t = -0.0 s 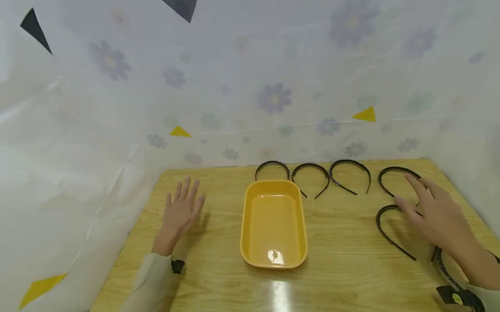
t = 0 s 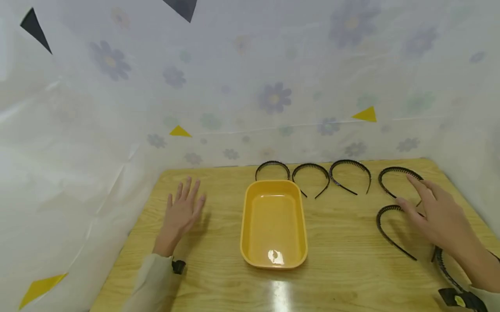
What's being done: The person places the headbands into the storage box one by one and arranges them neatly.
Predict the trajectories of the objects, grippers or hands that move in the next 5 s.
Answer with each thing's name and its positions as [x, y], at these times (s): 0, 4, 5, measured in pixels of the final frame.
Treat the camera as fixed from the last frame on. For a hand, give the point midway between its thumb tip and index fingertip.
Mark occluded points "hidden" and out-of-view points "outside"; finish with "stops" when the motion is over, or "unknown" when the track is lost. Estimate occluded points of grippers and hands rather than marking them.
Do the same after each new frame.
black toothed headband: [463, 267] [450, 244] [400, 213]
left hand: [204, 189] [248, 200] [247, 200]
right hand: [405, 187] [483, 233] [427, 205]

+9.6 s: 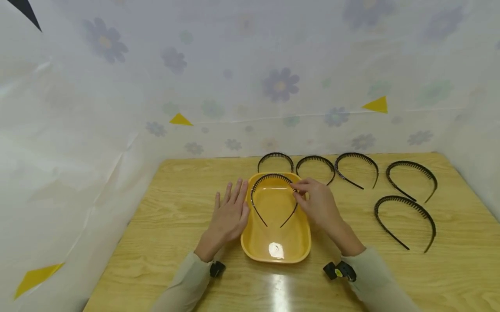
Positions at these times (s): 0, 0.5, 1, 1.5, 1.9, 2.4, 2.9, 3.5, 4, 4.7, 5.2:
black toothed headband: [274, 198] [271, 204] [271, 206] [271, 208] [271, 210] stops
right hand: [294, 191] [289, 195] [288, 196] [288, 199] [289, 201] [290, 204] [290, 205] [286, 203] [285, 200] [302, 190] [322, 192]

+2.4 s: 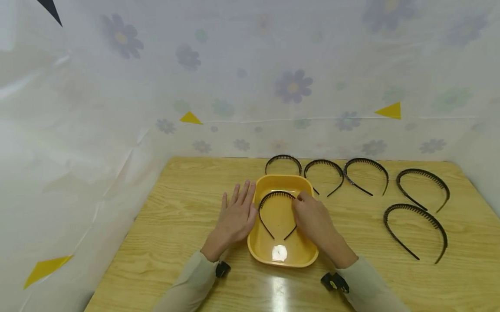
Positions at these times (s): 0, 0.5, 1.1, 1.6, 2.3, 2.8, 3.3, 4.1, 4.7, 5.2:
right hand: [298, 207] [298, 208] [294, 206] [293, 203] [310, 194] [332, 197] [363, 190] [407, 196] [431, 204] [432, 212]

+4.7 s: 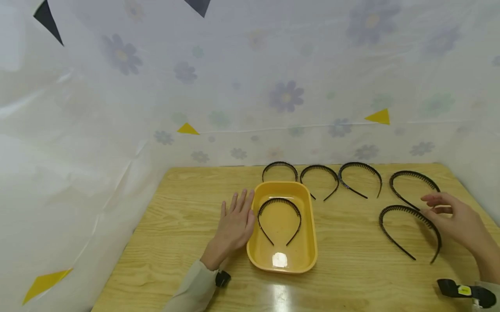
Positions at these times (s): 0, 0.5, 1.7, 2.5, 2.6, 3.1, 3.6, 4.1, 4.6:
black toothed headband: [410, 231] [410, 231] [408, 232] [399, 225] [400, 222] [395, 207] [383, 202] [373, 199] [357, 193]
right hand: [423, 204] [425, 212] [426, 220] [419, 210] [420, 208] [418, 198] [405, 197] [395, 196] [379, 189]

